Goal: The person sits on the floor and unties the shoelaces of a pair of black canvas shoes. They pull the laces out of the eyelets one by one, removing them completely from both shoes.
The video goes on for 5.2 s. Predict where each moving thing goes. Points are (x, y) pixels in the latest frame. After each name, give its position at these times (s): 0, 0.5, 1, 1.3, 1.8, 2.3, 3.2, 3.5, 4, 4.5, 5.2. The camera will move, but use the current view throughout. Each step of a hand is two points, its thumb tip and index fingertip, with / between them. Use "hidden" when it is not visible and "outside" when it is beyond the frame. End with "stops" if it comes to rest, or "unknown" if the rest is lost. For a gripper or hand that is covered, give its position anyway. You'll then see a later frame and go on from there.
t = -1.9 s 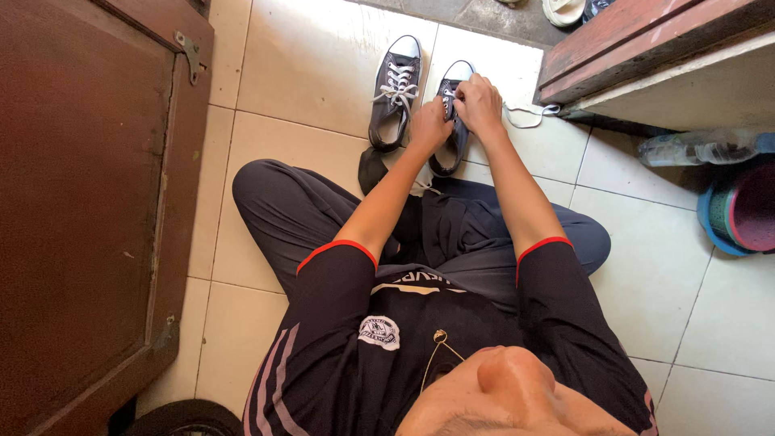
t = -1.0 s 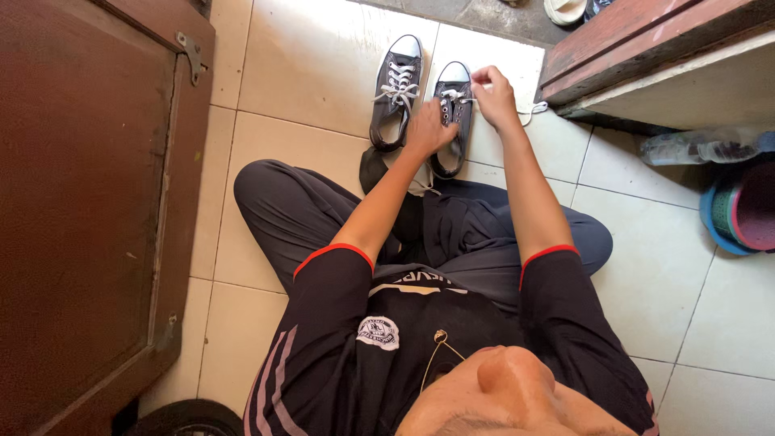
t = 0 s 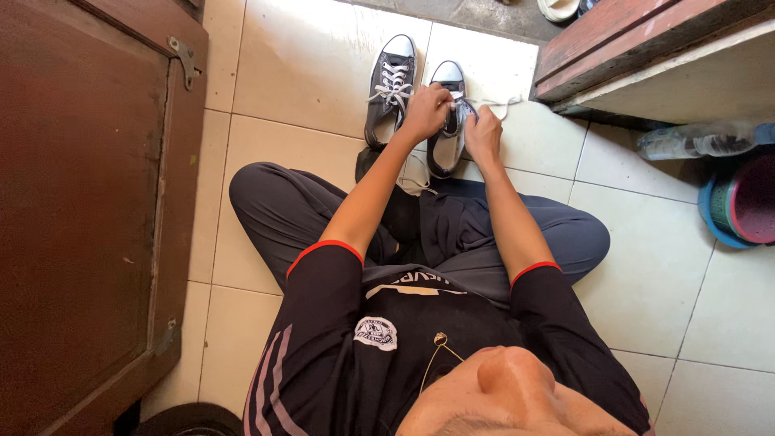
white shoelace: (458, 102) (451, 99) (447, 103) (448, 105) (445, 103) (439, 105) (439, 94) (456, 91) (458, 91) (439, 95) (460, 92)
left hand: (448, 105)/(446, 105) (443, 107)/(440, 111) (431, 118)/(424, 121) (430, 115)/(428, 120) (429, 117)/(419, 121) (428, 122)/(416, 130) (436, 124)/(426, 118) (432, 121)/(423, 119) stops
right hand: (472, 112)/(478, 119) (474, 110)/(480, 118) (475, 110)/(480, 119) (475, 111)/(480, 120) (472, 112)/(479, 121) (472, 113)/(479, 121) (459, 89)/(461, 89) (480, 85)/(483, 76) (492, 71)/(497, 74) (445, 103)/(449, 93) (493, 90)/(496, 72)

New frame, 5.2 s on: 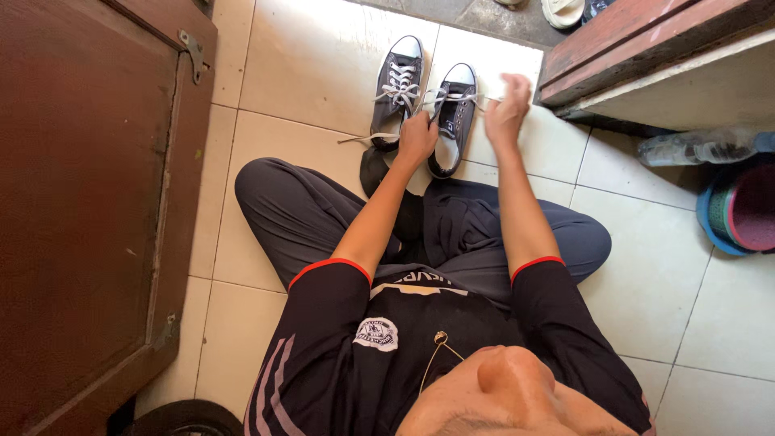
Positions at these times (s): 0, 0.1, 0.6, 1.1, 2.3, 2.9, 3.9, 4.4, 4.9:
white shoelace: (464, 98) (459, 98) (469, 92) (484, 105) (490, 107) (483, 108) (477, 78) (473, 79) (442, 91)
left hand: (434, 123)/(427, 125) (433, 123)/(428, 125) (433, 123)/(428, 125) (437, 113)/(426, 110) (437, 91)/(432, 97) (435, 83)/(428, 92) (477, 32)/(484, 34) (450, 39)/(437, 51) (434, 96)/(435, 91)
right hand: (497, 97)/(500, 79) (467, 105)/(470, 92) (485, 86)/(486, 89) (484, 105)/(490, 99) (451, 139)/(461, 115) (452, 139)/(462, 114) (452, 138)/(461, 114) (458, 106)/(459, 104) (461, 125)/(464, 122)

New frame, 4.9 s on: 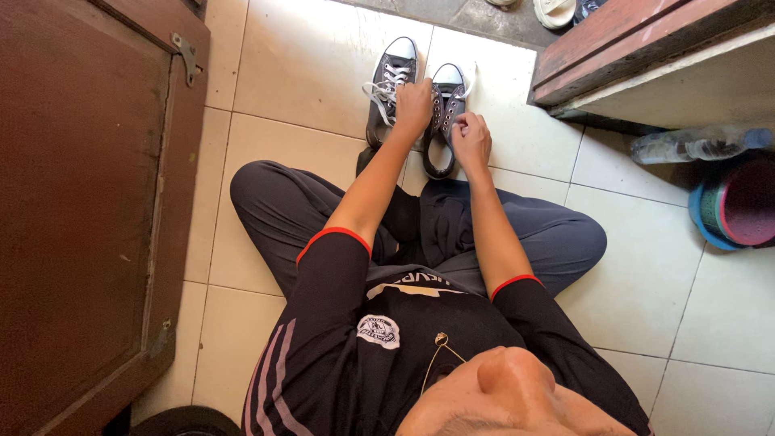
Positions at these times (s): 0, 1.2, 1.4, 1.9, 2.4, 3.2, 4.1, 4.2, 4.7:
white shoelace: (435, 90) (460, 66) (478, 83) (536, 90) (520, 69) (477, 112) (441, 97) stops
left hand: (427, 94)/(427, 90) (456, 57)/(456, 48) (476, 70)/(478, 62) (484, 115)/(491, 65) (487, 106)/(489, 114) (375, 106)/(379, 97) (389, 109)/(383, 79) (390, 108)/(381, 78) (390, 99)/(386, 92)
right hand: (454, 124)/(457, 121) (447, 127)/(462, 103) (469, 105)/(501, 69) (564, 73)/(543, 73) (537, 58)/(529, 53) (481, 106)/(480, 99) (402, 109)/(408, 111) (405, 106)/(410, 106) (413, 99)/(416, 103)

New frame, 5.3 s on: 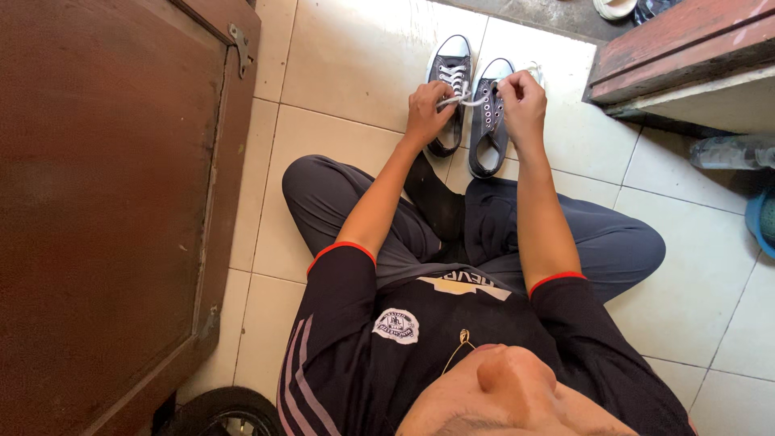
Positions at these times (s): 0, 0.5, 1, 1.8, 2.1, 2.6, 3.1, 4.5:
left hand: (454, 102)/(448, 98) (452, 102)/(451, 96) (453, 101)/(451, 98) (448, 98)/(446, 95) (450, 100)/(446, 98) (443, 92)/(442, 92) (399, 72)/(385, 47) (453, 104)/(459, 90)
right hand: (500, 83)/(500, 89) (460, 105)/(459, 97) (474, 79)/(477, 77) (480, 85)/(486, 73) (455, 107)/(460, 98) (478, 96)/(484, 94) (526, 74)/(541, 63) (466, 112)/(472, 114)

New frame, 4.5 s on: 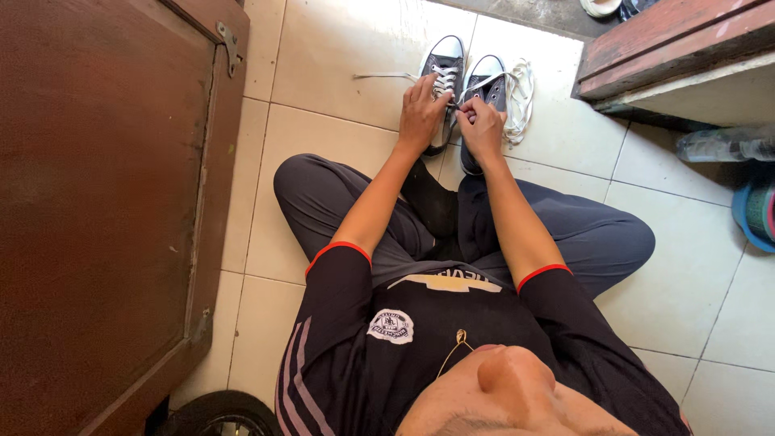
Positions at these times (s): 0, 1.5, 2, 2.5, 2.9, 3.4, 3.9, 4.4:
left hand: (444, 105)/(449, 91) (427, 87)/(416, 90) (389, 75)/(378, 60) (433, 109)/(427, 107) stops
right hand: (457, 113)/(463, 115) (463, 110)/(468, 114) (459, 111)/(467, 102) (441, 111)/(445, 107) (476, 96)/(478, 97) (442, 106)/(445, 103) (508, 93)/(513, 91) (442, 105)/(446, 102)

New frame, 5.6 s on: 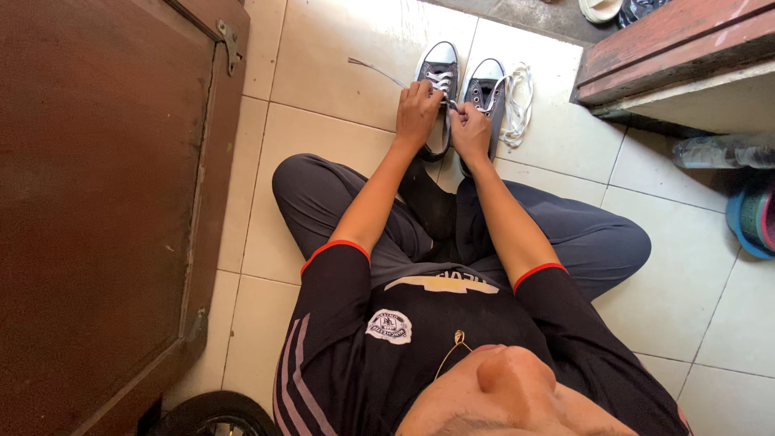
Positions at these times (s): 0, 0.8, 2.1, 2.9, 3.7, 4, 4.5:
left hand: (436, 103)/(439, 97) (448, 119)/(446, 108) (428, 106)/(414, 98) (431, 105)/(425, 105) stops
right hand: (453, 112)/(457, 114) (462, 109)/(467, 110) (456, 107)/(456, 91) (459, 98)/(460, 85) (472, 87)/(474, 77) (437, 106)/(442, 101) (506, 79)/(508, 84)

